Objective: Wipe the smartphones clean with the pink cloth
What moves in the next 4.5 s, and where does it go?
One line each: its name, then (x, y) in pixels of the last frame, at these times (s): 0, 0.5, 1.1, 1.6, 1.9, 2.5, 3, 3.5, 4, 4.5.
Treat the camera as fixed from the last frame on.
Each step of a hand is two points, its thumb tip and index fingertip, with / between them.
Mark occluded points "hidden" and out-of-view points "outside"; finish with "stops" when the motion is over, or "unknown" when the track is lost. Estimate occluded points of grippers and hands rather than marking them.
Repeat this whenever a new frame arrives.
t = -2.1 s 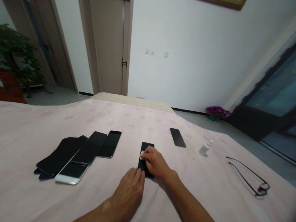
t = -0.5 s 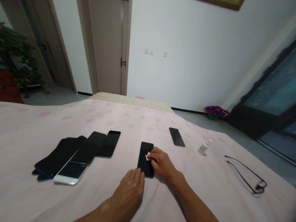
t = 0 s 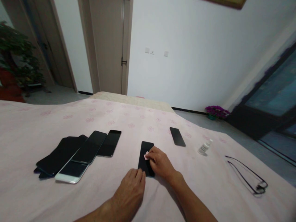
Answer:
small pink cloth: (147, 155) (144, 157) (142, 159) (139, 165) (143, 172) (153, 171) (155, 164) (154, 152) (153, 152) (156, 153)
left hand: (138, 184)/(144, 175) (138, 186)/(144, 176) (137, 185)/(141, 181) (130, 161)/(137, 154) (131, 165)/(141, 158) (134, 166)/(142, 161) (147, 177)/(144, 159) (146, 174)/(148, 160) (146, 174)/(145, 158) (146, 174)/(144, 158)
right hand: (151, 158)/(145, 160) (149, 161)/(143, 162) (147, 163)/(140, 163) (147, 168)/(139, 170) (151, 171)/(143, 176) (159, 169)/(151, 174) (162, 164)/(154, 165) (154, 152)/(152, 150) (151, 148)/(150, 146) (153, 147)/(153, 148)

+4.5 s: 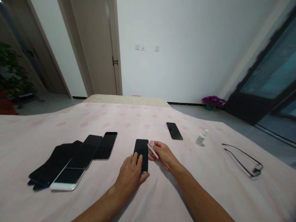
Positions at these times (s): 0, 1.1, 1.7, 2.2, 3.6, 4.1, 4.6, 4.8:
small pink cloth: (153, 149) (138, 153) (137, 154) (144, 148) (156, 145) (150, 139) (145, 142) (140, 144)
left hand: (145, 171)/(142, 156) (136, 162)/(139, 158) (135, 161)/(138, 159) (135, 162)/(139, 157) (136, 164)/(140, 158) (137, 161)/(140, 155) (133, 158)/(136, 157) (134, 159)/(137, 157)
right hand: (149, 144)/(149, 145) (145, 158)/(136, 152) (144, 159)/(135, 153) (150, 152)/(142, 147) (155, 140)/(152, 140) (154, 142)/(148, 136) (151, 147)/(142, 138) (148, 152)/(139, 141)

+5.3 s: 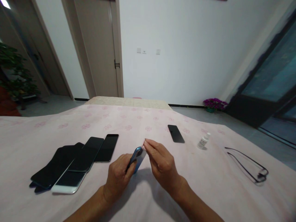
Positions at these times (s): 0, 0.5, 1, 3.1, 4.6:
blue smartphone: (137, 160) (139, 157) (140, 156) (141, 162) (142, 164)
small pink cloth: (144, 145) (149, 148) (152, 148) (144, 155) (136, 147)
left hand: (134, 160)/(137, 160) (133, 161)/(137, 162) (137, 161)/(136, 150) (137, 151)/(134, 142) (141, 174)/(138, 158)
right hand: (151, 152)/(143, 142) (148, 146)/(146, 139) (149, 149)/(144, 143) (148, 157)/(142, 154) (139, 147)/(135, 149)

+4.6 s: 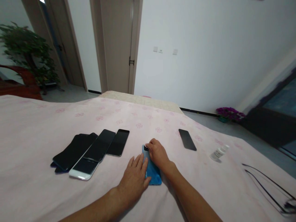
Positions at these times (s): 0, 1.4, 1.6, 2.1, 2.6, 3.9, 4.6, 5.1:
small pink cloth: (146, 147) (150, 148) (148, 147) (148, 146) (146, 149) (149, 152) (150, 146) (147, 151)
right hand: (149, 147)/(145, 148) (153, 150)/(148, 150) (152, 148)/(147, 148) (151, 148)/(147, 147) (148, 152)/(144, 152) (152, 155)/(148, 154) (154, 148)/(149, 148) (148, 153)/(144, 152)

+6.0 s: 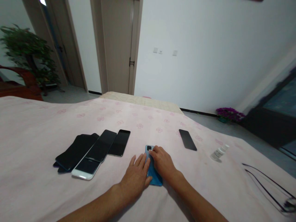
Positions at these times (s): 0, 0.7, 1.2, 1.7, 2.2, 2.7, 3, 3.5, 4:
small pink cloth: (150, 152) (150, 149) (150, 149) (149, 146) (149, 151) (153, 148) (155, 151) (153, 159) (152, 163)
right hand: (153, 155)/(149, 154) (152, 153)/(148, 151) (153, 153)/(148, 152) (153, 149)/(149, 149) (151, 155)/(147, 154) (155, 152)/(151, 151) (157, 150)/(153, 146) (152, 152)/(148, 152) (149, 157)/(150, 160)

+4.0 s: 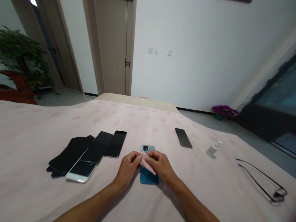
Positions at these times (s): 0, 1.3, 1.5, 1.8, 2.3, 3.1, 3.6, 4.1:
small pink cloth: (147, 162) (147, 161) (155, 150) (151, 152) (145, 148) (153, 164) (158, 165) (160, 164)
left hand: (144, 154)/(143, 161) (145, 160)/(144, 149) (143, 168)/(148, 160) (145, 172)/(149, 164) (145, 171)/(150, 164) (144, 164)/(156, 156) (139, 162)/(146, 155) (147, 175)/(151, 158)
right hand: (144, 156)/(145, 160) (146, 158)/(146, 160) (154, 149)/(153, 150) (153, 154)/(150, 152) (146, 151)/(143, 151) (157, 168)/(149, 165) (164, 169)/(154, 165) (166, 166)/(158, 162)

